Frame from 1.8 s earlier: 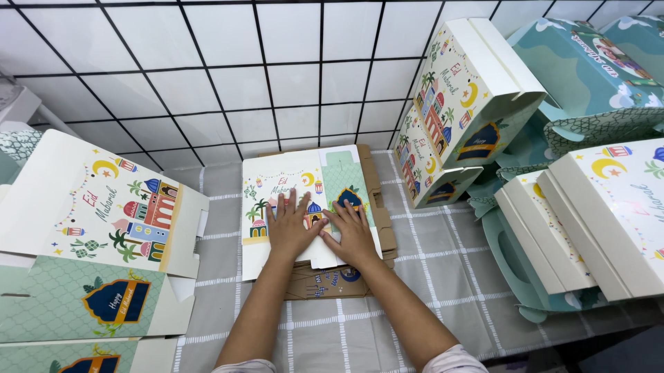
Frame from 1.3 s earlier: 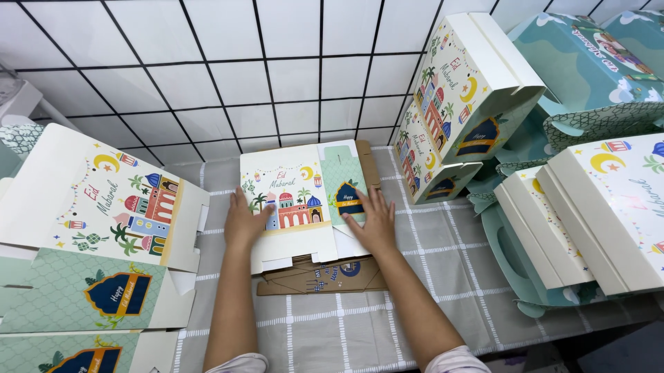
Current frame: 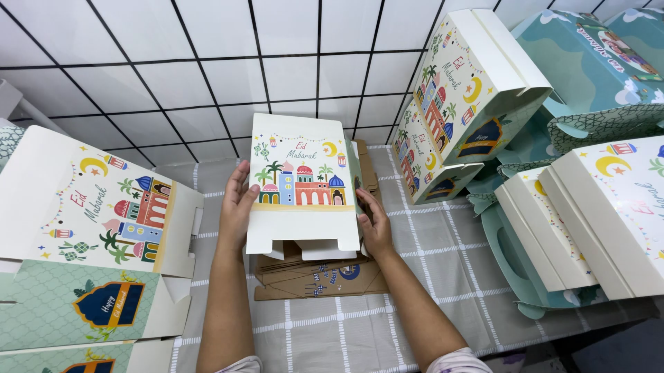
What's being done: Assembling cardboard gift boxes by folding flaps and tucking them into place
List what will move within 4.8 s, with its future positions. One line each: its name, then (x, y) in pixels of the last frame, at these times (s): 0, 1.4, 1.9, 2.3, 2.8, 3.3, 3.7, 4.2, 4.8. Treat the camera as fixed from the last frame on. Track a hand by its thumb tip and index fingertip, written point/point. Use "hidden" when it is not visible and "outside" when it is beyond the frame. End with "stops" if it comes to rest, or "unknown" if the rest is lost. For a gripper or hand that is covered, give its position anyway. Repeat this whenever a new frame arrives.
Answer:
white Eid Mubarak cardboard gift box: (303, 184) (330, 183) (336, 183) (331, 182) (321, 183) (327, 179) (328, 180) (336, 175) (337, 177)
left hand: (259, 188)/(246, 164) (297, 219)/(282, 174) (302, 223)/(301, 182) (313, 253)/(296, 181) (296, 258)/(279, 184) (311, 257)/(275, 183) (302, 266)/(281, 180) (298, 242)/(300, 173) (305, 222)/(307, 218)
right hand: (361, 213)/(357, 191) (398, 210)/(376, 186) (408, 206)/(382, 181) (403, 206)/(378, 183) (401, 202)/(376, 185) (384, 208)/(379, 179) (383, 205)/(382, 178) (394, 198)/(389, 177) (392, 201)/(388, 180)

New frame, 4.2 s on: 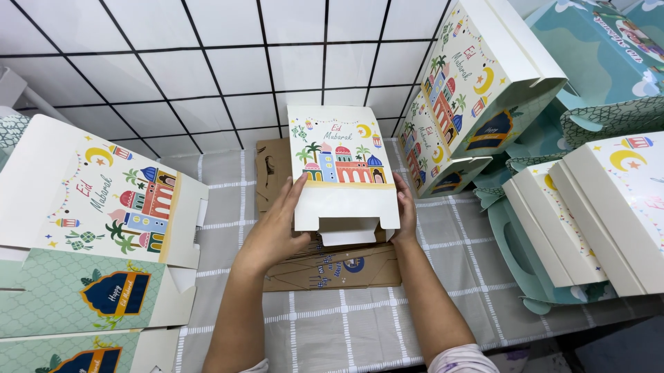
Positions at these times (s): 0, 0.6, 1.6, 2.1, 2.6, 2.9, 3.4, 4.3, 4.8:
left hand: (303, 238)/(305, 168) (309, 217)/(311, 213) (317, 215)/(320, 222) (296, 220)/(325, 191) (281, 238)/(293, 194) (287, 233)/(296, 183) (304, 233)/(285, 183) (283, 227)/(287, 205) (292, 217)/(302, 205)
right hand: (400, 193)/(394, 172) (398, 196)/(393, 175) (400, 196)/(393, 177) (399, 198)/(393, 178) (385, 211)/(384, 173) (385, 207)/(388, 173) (393, 201)/(394, 173) (382, 224)/(384, 176) (389, 246)/(393, 188)

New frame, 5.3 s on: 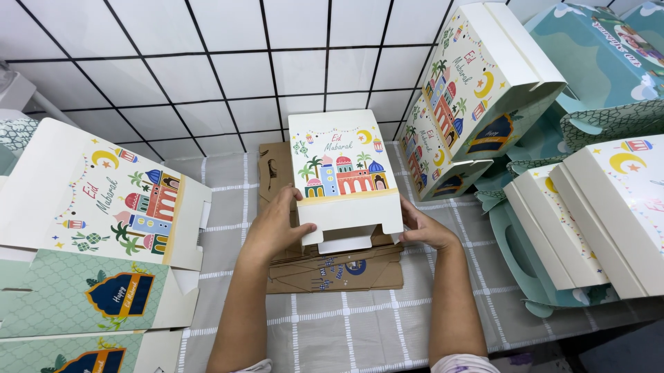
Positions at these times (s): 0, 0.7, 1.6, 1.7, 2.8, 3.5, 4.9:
white Eid Mubarak cardboard gift box: (343, 178) (344, 177) (346, 177) (346, 176) (341, 171) (340, 170) (350, 163)
left hand: (311, 233)/(300, 203) (312, 256)/(300, 194) (286, 244)/(323, 223) (288, 246)/(323, 223) (325, 231)/(315, 193) (314, 245)/(313, 189) (315, 204)/(302, 174)
right hand: (395, 243)/(391, 190) (388, 241)/(392, 186) (388, 243)/(393, 186) (388, 243)/(393, 186) (380, 210)/(394, 177) (387, 200)/(400, 173) (388, 196)/(390, 186)

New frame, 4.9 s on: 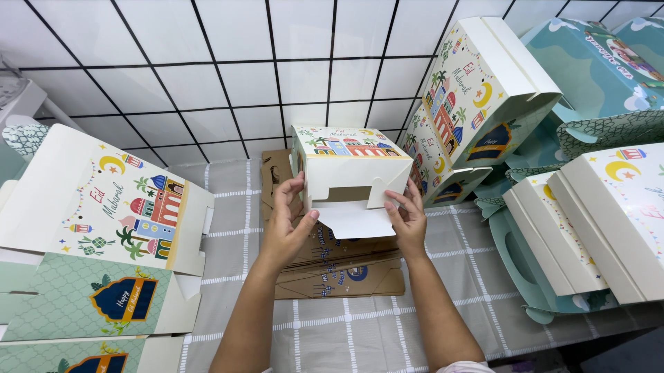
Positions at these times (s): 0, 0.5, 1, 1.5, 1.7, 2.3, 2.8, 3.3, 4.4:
white Eid Mubarak cardboard gift box: (351, 171) (353, 170) (354, 169) (352, 169) (351, 171) (344, 173) (346, 168) (347, 165) (336, 175)
left hand: (317, 211)/(304, 181) (321, 201)/(308, 201) (318, 204)/(310, 199) (326, 204)/(322, 198) (329, 209)/(326, 196) (339, 226)/(323, 193) (342, 234)/(326, 199) (345, 244)/(327, 203) (333, 234)/(265, 170)
right hand: (388, 204)/(390, 193) (384, 206)/(389, 191) (370, 227)/(385, 193) (368, 227)/(371, 197) (366, 229)/(371, 196) (380, 212)/(386, 188) (378, 197)/(380, 193) (369, 201)/(425, 154) (373, 216)/(377, 209)

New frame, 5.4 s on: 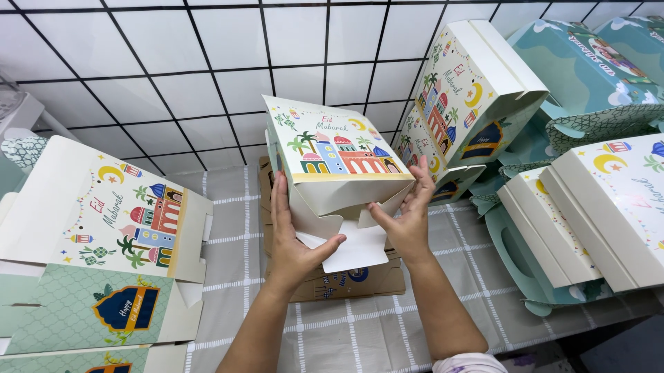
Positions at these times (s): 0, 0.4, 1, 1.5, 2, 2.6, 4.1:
white Eid Mubarak cardboard gift box: (339, 173) (342, 176) (336, 179) (337, 180) (347, 177) (354, 173) (350, 185)
left hand: (344, 239)/(278, 176) (335, 240)/(267, 175) (325, 219)/(266, 174) (340, 223)/(256, 171) (340, 238)/(273, 172) (341, 230)/(325, 215) (321, 218)/(290, 178)
right hand: (369, 205)/(414, 171) (364, 213)/(423, 159) (361, 220)/(394, 173) (358, 223)/(396, 168) (364, 220)/(411, 165) (370, 216)/(421, 163) (375, 229)/(415, 170)

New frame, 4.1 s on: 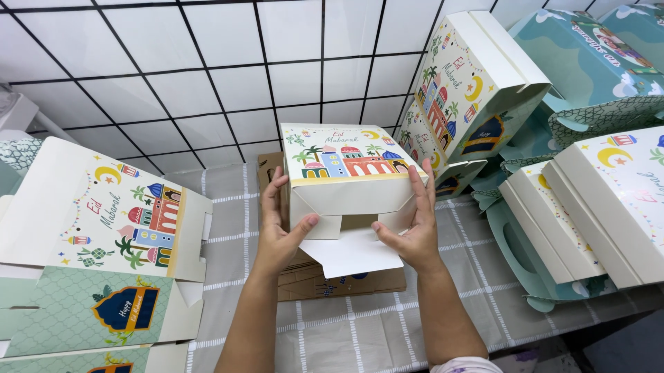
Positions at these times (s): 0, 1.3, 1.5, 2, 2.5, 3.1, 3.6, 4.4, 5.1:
white Eid Mubarak cardboard gift box: (348, 181) (352, 173) (353, 175) (350, 173) (346, 160) (352, 181) (343, 187) stops
left hand: (319, 215)/(287, 175) (307, 209)/(275, 168) (316, 211)/(284, 169) (311, 209)/(291, 177) (280, 205)/(285, 195) (327, 216)/(284, 170) (314, 203)/(272, 166) (322, 207)/(271, 164) (328, 212)/(277, 166)
right hand: (373, 226)/(413, 165) (381, 212)/(411, 180) (378, 202)/(425, 166) (371, 207)/(423, 162) (369, 210)/(424, 160) (373, 208)/(419, 161) (377, 201)/(407, 160) (370, 202)/(405, 160) (369, 204)/(422, 154)

